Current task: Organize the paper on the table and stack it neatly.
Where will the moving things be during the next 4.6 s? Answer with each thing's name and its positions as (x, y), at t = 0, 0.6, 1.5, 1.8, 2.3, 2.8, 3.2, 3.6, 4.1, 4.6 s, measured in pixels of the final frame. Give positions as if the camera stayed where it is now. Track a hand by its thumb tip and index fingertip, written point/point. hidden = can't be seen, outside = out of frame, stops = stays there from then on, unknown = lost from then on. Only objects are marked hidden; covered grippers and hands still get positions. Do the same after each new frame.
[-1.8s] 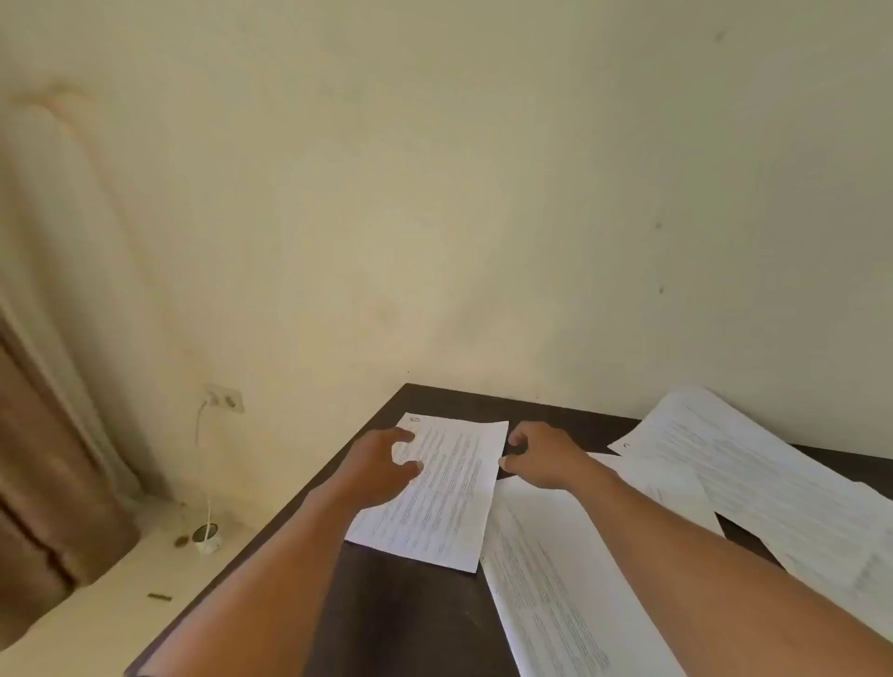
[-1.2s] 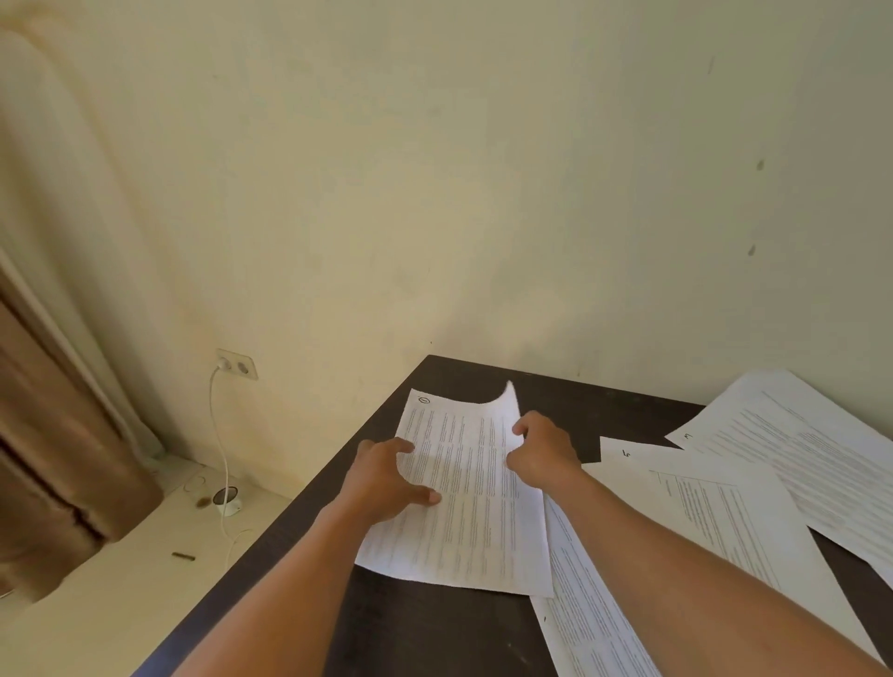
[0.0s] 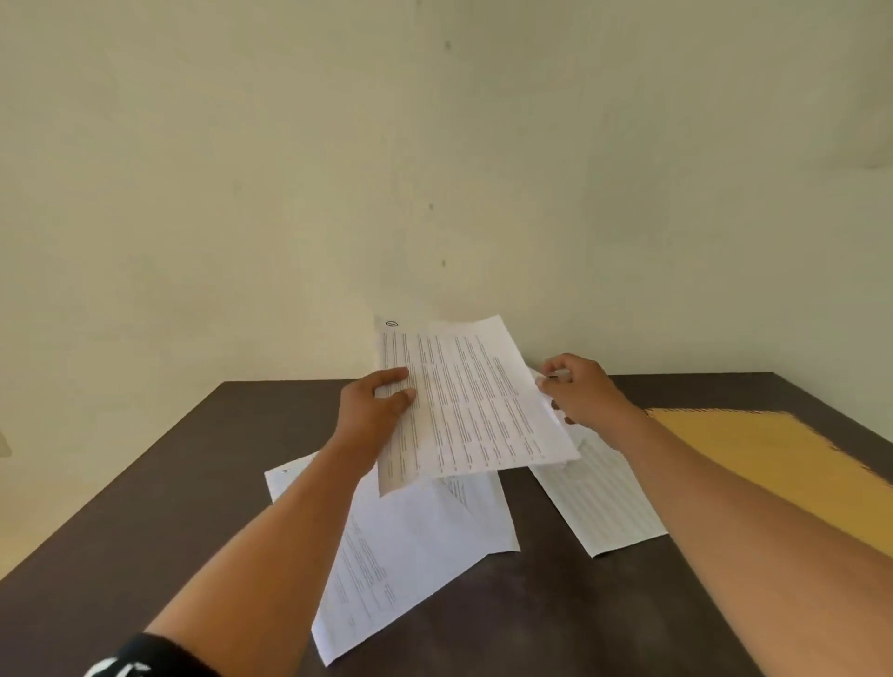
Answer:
printed sheet marked 1 (top of paper stack): (463, 402) (526, 471) (576, 353) (565, 382) (510, 428) (478, 399) (475, 418) (488, 412) (482, 445) (519, 463)
white printed sheet: (603, 500) (636, 485) (666, 387) (651, 389) (596, 439) (511, 510) (499, 516) (497, 506) (499, 536) (544, 555)
white printed sheet: (523, 399) (523, 399) (523, 399) (523, 399) (523, 399) (523, 399) (523, 399) (549, 399) (549, 422) (570, 418)
left hand: (411, 390)/(408, 373) (478, 444)/(479, 431) (531, 367)/(528, 355) (532, 398)/(531, 386) (487, 420)/(466, 388) (444, 403)/(436, 379) (439, 395)/(438, 374) (447, 396)/(445, 375) (444, 426)/(445, 405) (473, 437)/(471, 415)
right hand: (541, 379)/(539, 372) (604, 489)/(640, 457) (661, 332)/(645, 316) (634, 304)/(605, 335) (572, 350)/(554, 379) (529, 379)/(527, 351) (544, 392)/(557, 381) (548, 419)/(560, 403) (548, 449)/(560, 432) (588, 455)/(575, 442)

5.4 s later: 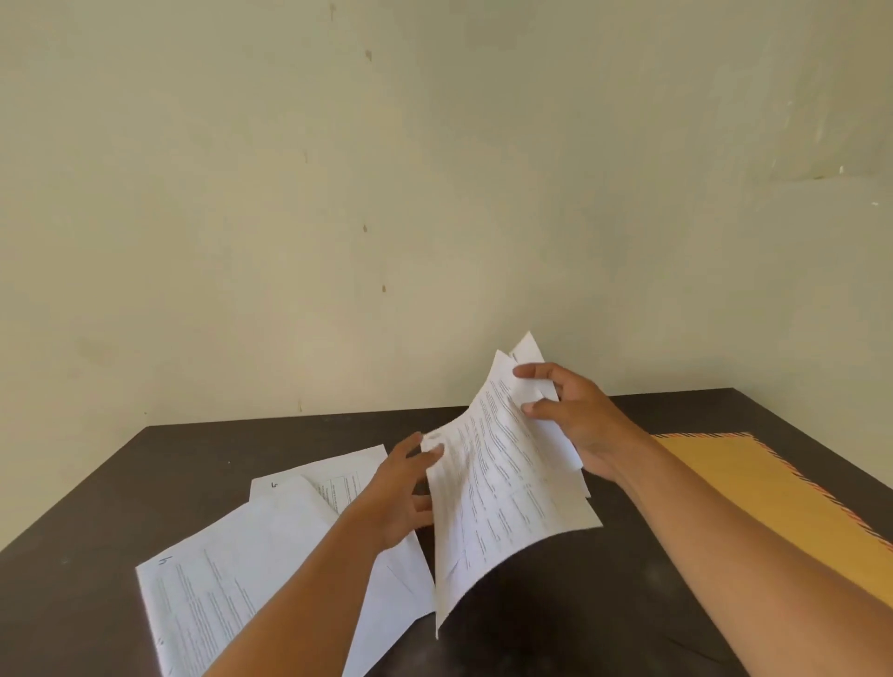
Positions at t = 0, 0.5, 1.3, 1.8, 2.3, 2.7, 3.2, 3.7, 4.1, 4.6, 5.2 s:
printed sheet marked 1 (top of paper stack): (495, 468) (365, 423) (276, 593) (261, 590) (305, 520) (319, 543) (325, 553) (340, 354) (414, 446) (414, 427) (443, 450)
white printed sheet: (509, 537) (398, 496) outside outside (314, 653) (340, 664) outside (375, 488) hidden hidden hidden
white printed sheet: (244, 579) (244, 579) (285, 674) outside hidden hidden hidden hidden hidden hidden hidden
left hand: (446, 447)/(434, 445) (305, 416)/(309, 401) (211, 594)/(201, 564) (198, 583)/(188, 545) (264, 505)/(250, 459) (271, 548)/(253, 519) (279, 543)/(278, 522) (287, 371)/(290, 344) (360, 423)/(364, 402) (351, 404)/(362, 383) (380, 421)/(387, 408)
right hand: (522, 408)/(510, 376) (420, 376)/(405, 357) (330, 550)/(352, 526) (309, 560)/(337, 521) (345, 502)/(381, 494) (361, 531)/(387, 504) (357, 533)/(370, 499) (414, 362)/(400, 339) (473, 414)/(451, 405) (468, 406)/(454, 407) (496, 436)/(483, 438)

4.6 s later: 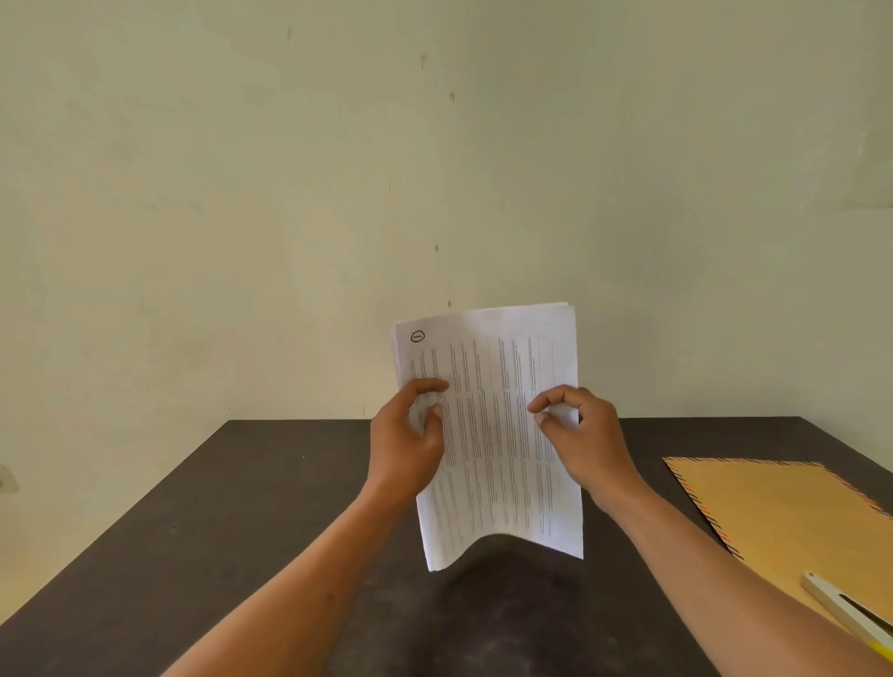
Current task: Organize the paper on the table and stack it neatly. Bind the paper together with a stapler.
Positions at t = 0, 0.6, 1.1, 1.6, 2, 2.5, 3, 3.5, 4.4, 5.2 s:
printed sheet marked 1 (top of paper stack): (491, 430) (517, 453) (523, 453) (531, 450) (532, 465) (540, 448) (549, 468) (563, 482) (645, 631) (634, 609)
gray and yellow stapler: (851, 611) (851, 611) (851, 611) (851, 611) (851, 611) (851, 611) (851, 611) (851, 611) (839, 582) (746, 451)
left hand: (435, 406)/(446, 387) (459, 423)/(466, 411) (456, 406)/(451, 390) (455, 371)/(461, 379) (458, 374)/(439, 348) (437, 352)/(428, 332) (465, 377)/(467, 360) (533, 340)/(540, 331) (660, 502)/(685, 499) (648, 488)/(667, 480)
right hand: (540, 413)/(529, 413) (565, 444)/(555, 444) (573, 448)/(563, 444) (579, 394)/(581, 377) (487, 340)/(476, 336) (478, 330)/(466, 325) (490, 339)/(478, 333) (577, 312)/(571, 301) (818, 585)/(846, 584) (711, 447)/(702, 441)

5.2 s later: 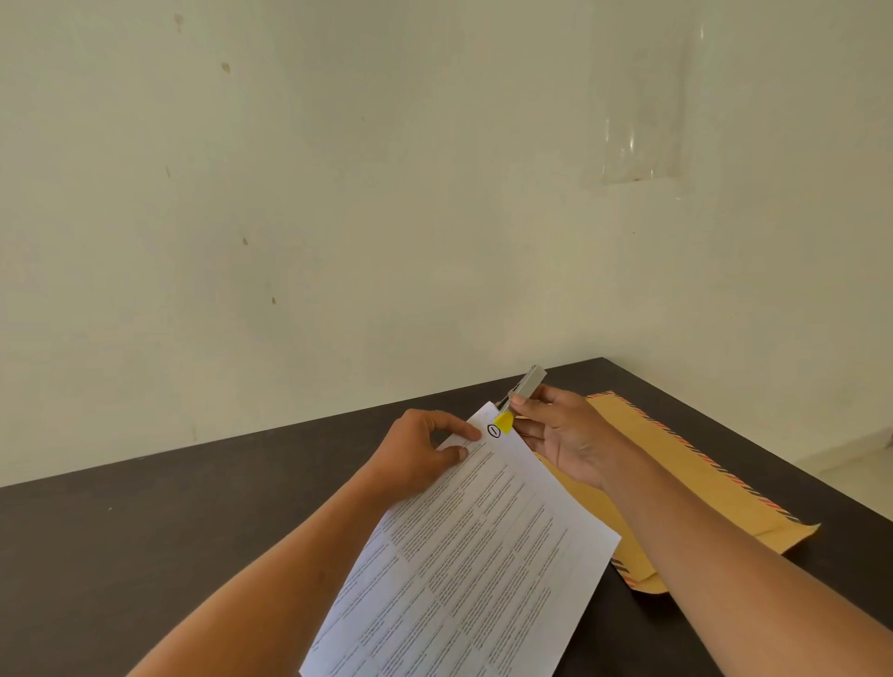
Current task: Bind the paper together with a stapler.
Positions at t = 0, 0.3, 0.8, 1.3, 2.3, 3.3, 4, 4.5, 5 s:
printed sheet marked 1 (top of paper stack): (460, 561) (464, 563) (464, 562) (467, 563) (457, 555) (427, 587) (418, 598) (397, 600) (355, 606)
gray and yellow stapler: (519, 398) (515, 402) (512, 402) (509, 403) (519, 391) (535, 468) (512, 493) (470, 490) (391, 486)
left hand: (465, 448)/(479, 436) (466, 448)/(472, 402) (466, 447)/(476, 410) (462, 443)/(470, 412) (427, 428)/(434, 419) (379, 469)/(379, 447) (360, 500)/(352, 473) (328, 513)/(322, 483) (291, 525)/(285, 496)
right hand: (508, 399)/(503, 396) (505, 402)/(500, 399) (501, 405)/(497, 401) (500, 403)/(495, 403) (512, 386)/(519, 396) (535, 471)/(526, 463) (504, 492)/(498, 465) (472, 494)/(472, 472) (399, 491)/(401, 464)

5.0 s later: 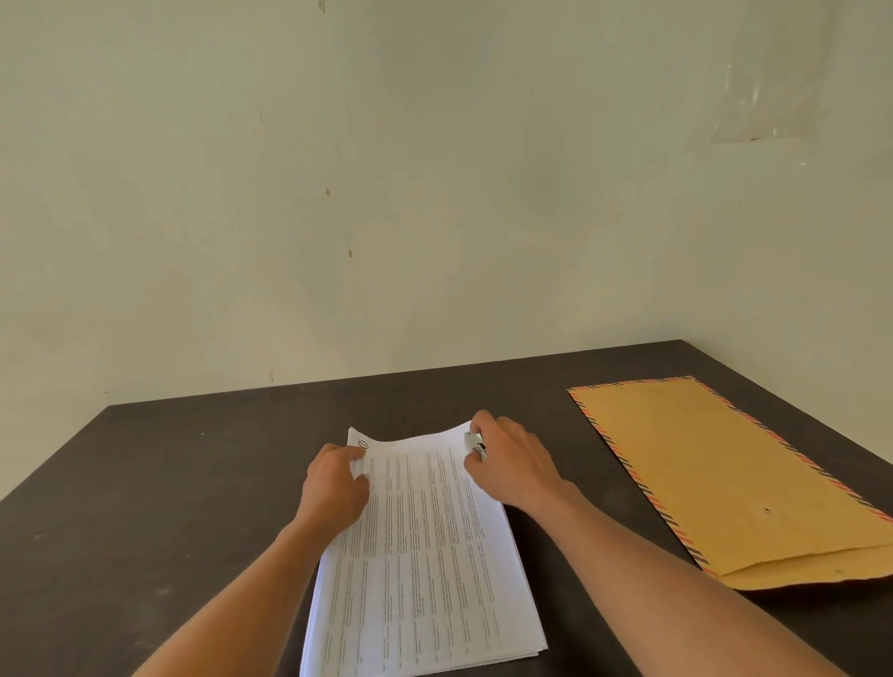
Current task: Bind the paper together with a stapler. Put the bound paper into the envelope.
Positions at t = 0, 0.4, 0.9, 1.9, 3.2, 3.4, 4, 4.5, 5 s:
printed sheet marked 1 (top of paper stack): (421, 551) (420, 553) (414, 544) (414, 544) (414, 544) (414, 544) (412, 549) (405, 509) (458, 430)
gray and yellow stapler: (476, 442) (455, 479) (478, 491) (478, 491) (373, 423) (372, 426) (393, 424) stops
yellow envelope with striped edges: (726, 477) (726, 477) (726, 477) (586, 472) (611, 506) stops
left hand: (362, 469)/(356, 442) (363, 473)/(356, 450) (475, 437)/(464, 410) (558, 505)/(542, 473) (370, 509)/(367, 477) (370, 509)/(366, 475) (372, 509)/(364, 474) (372, 480)/(361, 470) (422, 374)/(423, 370)
right hand: (468, 451)/(470, 425) (446, 484)/(457, 467) (609, 453)/(611, 436) (598, 501)/(600, 475) (393, 429)/(376, 419) (390, 431)/(372, 420) (425, 455)/(438, 431) (447, 407)/(453, 401) (530, 348)/(530, 331)

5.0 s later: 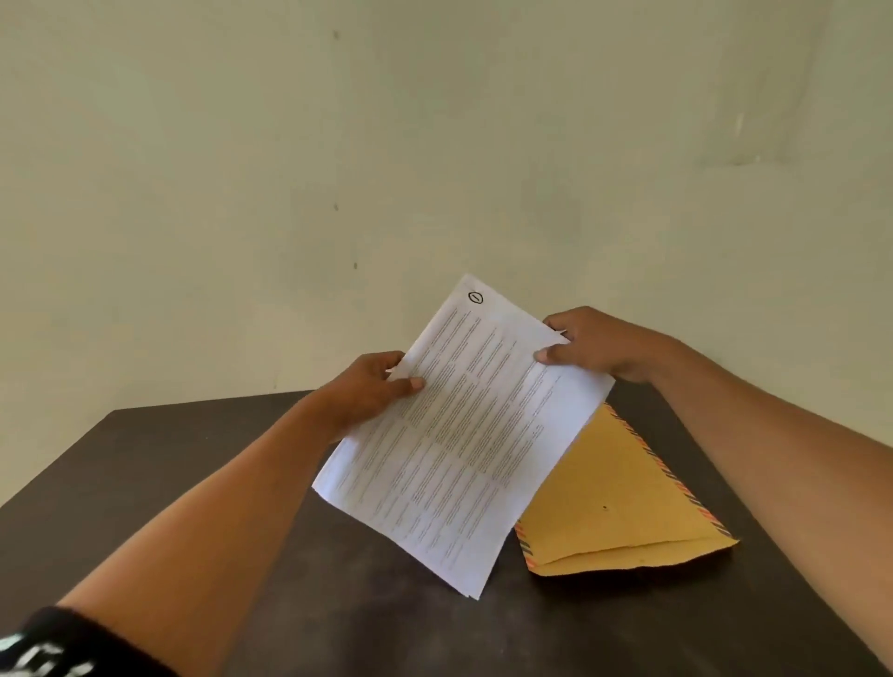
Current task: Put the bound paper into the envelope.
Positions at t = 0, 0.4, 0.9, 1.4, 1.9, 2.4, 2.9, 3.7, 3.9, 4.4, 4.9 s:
printed sheet marked 1 (top of paper stack): (463, 430) (586, 412) (687, 439) (794, 435) (828, 477) (857, 531) (848, 537) (751, 521) (753, 514) (724, 517) (671, 507)
yellow envelope with striped edges: (614, 503) (614, 503) (614, 503) (614, 503) (550, 448) (550, 448) (550, 445) (540, 439) (545, 440) (554, 446) (565, 443)
left hand: (427, 379)/(429, 375) (469, 398)/(454, 384) (545, 429)/(567, 422) (591, 557)/(607, 567) (597, 508)/(609, 505) (589, 511)/(588, 507) (602, 522)/(595, 458) (611, 539)/(601, 459) (607, 535)/(596, 457) (626, 541)/(622, 470) (619, 543)/(624, 468)
right hand: (531, 356)/(531, 340) (683, 375)/(685, 343) (782, 470)/(755, 435) (878, 480)/(849, 433) outside outside outside (852, 559)/(822, 509) (867, 556)/(833, 509) (777, 537)/(758, 496) (708, 509)/(696, 498)

